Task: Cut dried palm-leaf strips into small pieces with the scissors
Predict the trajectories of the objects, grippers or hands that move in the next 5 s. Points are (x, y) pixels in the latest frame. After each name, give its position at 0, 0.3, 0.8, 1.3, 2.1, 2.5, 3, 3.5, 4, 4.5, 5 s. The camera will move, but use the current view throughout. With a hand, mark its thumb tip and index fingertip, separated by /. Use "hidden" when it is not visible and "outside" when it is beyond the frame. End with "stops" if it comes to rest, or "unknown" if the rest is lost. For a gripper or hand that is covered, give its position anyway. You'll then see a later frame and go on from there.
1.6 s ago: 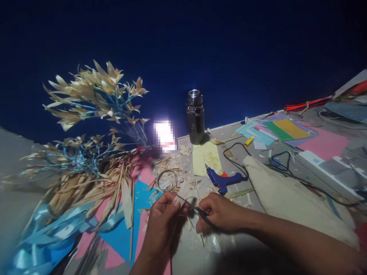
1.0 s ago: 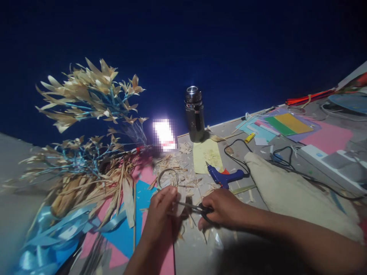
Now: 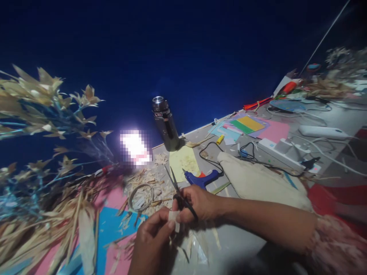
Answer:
black-handled scissors: (179, 195) (180, 187) (169, 223) (170, 221) (174, 211) (177, 196) (180, 192) (183, 188) (180, 190) (179, 190) (182, 187)
small pale palm-leaf piece: (174, 220) (169, 212) (149, 205) (153, 207) (164, 213) (172, 219) (174, 220) (172, 225) (173, 226) (173, 226) (171, 221)
left hand: (178, 220)/(173, 227) (170, 217)/(165, 218) (153, 211)/(146, 213) (157, 211)/(150, 214) (161, 212)/(157, 213) (179, 223)/(171, 230) (177, 220)/(172, 228) (166, 229)/(171, 226) (172, 226)/(169, 233) (174, 227)/(170, 235) (168, 224)/(166, 235)
right hand: (171, 232)/(175, 213) (172, 214)/(176, 206) (169, 248)/(179, 245) (172, 245)/(183, 243) (166, 235)/(177, 231) (172, 229)/(174, 212) (172, 227)/(175, 211) (173, 224)/(177, 212) (173, 223)/(174, 212) (173, 228)/(174, 213) (174, 223)/(175, 210)

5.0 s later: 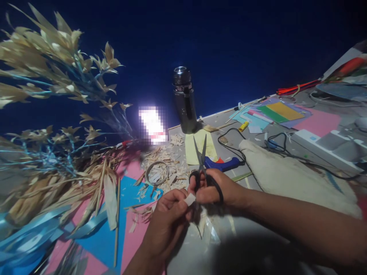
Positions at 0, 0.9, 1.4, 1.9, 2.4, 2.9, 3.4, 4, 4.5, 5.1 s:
black-handled scissors: (202, 167) (201, 167) (201, 167) (191, 187) (183, 200) (196, 169) (198, 171) (186, 194) (197, 179) (187, 203)
small pale palm-leaf piece: (190, 199) (193, 201) (190, 199) (175, 191) (179, 196) (187, 194) (192, 203) (167, 186) (188, 206) (165, 194)
left hand: (188, 202)/(183, 212) (189, 203)/(188, 210) (188, 202)/(184, 203) (176, 198)/(172, 198) (179, 205)/(177, 204) (186, 197)/(181, 201) (191, 204)/(188, 203) (170, 192)/(167, 193) (187, 206)/(182, 211) (166, 195)/(164, 197)
right hand: (193, 202)/(193, 190) (193, 200)/(194, 191) (189, 198)/(192, 189) (185, 209)/(192, 211) (188, 228)/(190, 224) (189, 202)/(188, 185) (193, 205)/(193, 190) (185, 211)/(188, 218) (190, 214)/(191, 196) (187, 224)/(195, 227)

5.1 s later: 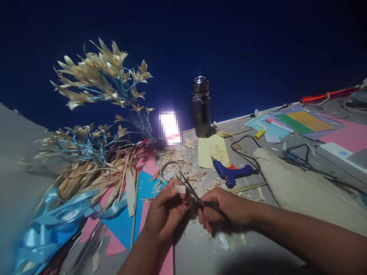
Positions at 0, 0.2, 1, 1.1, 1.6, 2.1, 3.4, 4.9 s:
black-handled scissors: (199, 201) (199, 201) (200, 203) (200, 203) (199, 205) (199, 208) (212, 178) (196, 200)
small pale palm-leaf piece: (181, 189) (182, 189) (181, 189) (181, 189) (180, 190) (178, 193) (202, 200) (185, 185)
left hand: (181, 190)/(179, 191) (182, 191)/(179, 192) (182, 191)/(178, 191) (182, 191)/(178, 191) (181, 193)/(179, 189) (178, 192)/(176, 191) (205, 206)/(201, 205) (186, 187)/(180, 187)
right hand: (199, 219)/(205, 225) (198, 223)/(204, 227) (200, 223)/(210, 229) (200, 224)/(211, 229) (199, 227)/(213, 231) (199, 232)/(214, 232) (208, 205)/(206, 193) (195, 225)/(203, 225)

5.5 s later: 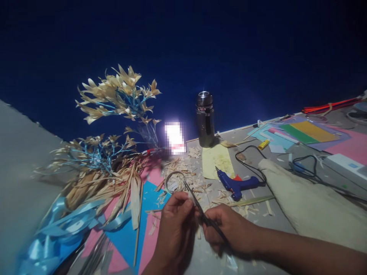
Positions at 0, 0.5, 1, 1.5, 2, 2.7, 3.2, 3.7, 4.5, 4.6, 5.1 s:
black-handled scissors: (202, 214) (203, 216) (213, 199) (220, 188) (221, 185) (224, 188) (206, 212) (206, 216) (206, 216) (207, 217) (210, 217)
small pale palm-leaf piece: (191, 198) (190, 198) (200, 208) (210, 211) (208, 205) (205, 199) (190, 200) (190, 203) (190, 205) (191, 205) (190, 210)
left hand: (193, 201)/(188, 202) (193, 202)/(188, 203) (198, 205)/(193, 206) (210, 212)/(203, 212) (206, 210)/(198, 207) (210, 209)/(207, 205) (196, 203)/(192, 206) (196, 206)/(192, 210) (197, 209)/(190, 211) (197, 208)/(189, 211) (194, 212)/(191, 215)
right hand: (202, 241)/(213, 241) (203, 244)/(213, 242) (203, 221)/(210, 217) (210, 215)/(211, 202) (209, 213)/(213, 200) (208, 205)/(214, 199) (203, 235)/(214, 238) (205, 238)/(218, 244) (207, 239)/(221, 247) (208, 239)/(220, 247) (212, 241)/(228, 247)

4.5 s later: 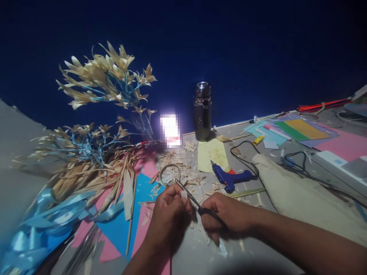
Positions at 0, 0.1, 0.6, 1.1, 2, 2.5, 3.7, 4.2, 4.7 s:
black-handled scissors: (200, 208) (200, 208) (203, 208) (206, 216) (203, 208) (202, 207) (201, 210) (201, 209) (204, 192)
small pale palm-leaf piece: (184, 196) (185, 197) (184, 201) (185, 208) (182, 196) (181, 193) (180, 194) (180, 190) (174, 175)
left hand: (191, 200)/(184, 202) (190, 199)/(183, 203) (188, 203)/(185, 207) (188, 211)/(183, 210) (181, 195)/(177, 197) (183, 194)/(178, 196) (182, 193)/(175, 198) (183, 191)/(176, 193) (177, 171)/(173, 176)
right hand: (200, 229)/(212, 236) (200, 229)/(212, 236) (205, 230)/(220, 236) (208, 241)/(222, 241) (202, 230)/(218, 232) (203, 231)/(216, 233) (201, 233)/(215, 238) (198, 226)/(214, 237) (199, 208)/(209, 217)

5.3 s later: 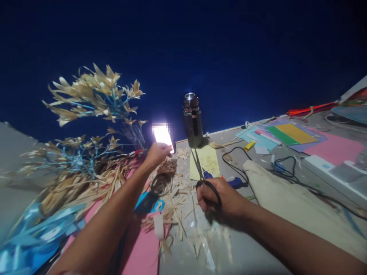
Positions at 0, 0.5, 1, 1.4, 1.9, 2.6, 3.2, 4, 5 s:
black-handled scissors: (202, 179) (201, 185) (201, 184) (201, 181) (199, 182) (202, 182) (201, 188) (201, 190) (205, 180)
small pale palm-leaf piece: (159, 226) (159, 226) (159, 226) (159, 226) (170, 216) (185, 202) (190, 209) (188, 216) (185, 206)
left hand: (174, 148)/(173, 150) (157, 217)/(158, 213) (158, 228)/(153, 241) (178, 251)/(183, 258) (176, 191)/(176, 198) (176, 199)/(183, 200) (188, 203)/(185, 207) (191, 218)/(186, 219) (184, 208)/(184, 211)
right hand: (195, 189)/(201, 205) (196, 194)/(202, 210) (194, 195)/(202, 206) (194, 196)/(203, 205) (192, 196)/(200, 203) (189, 199)/(194, 200) (187, 218)/(195, 201) (189, 227)/(196, 208) (196, 209)/(196, 201)

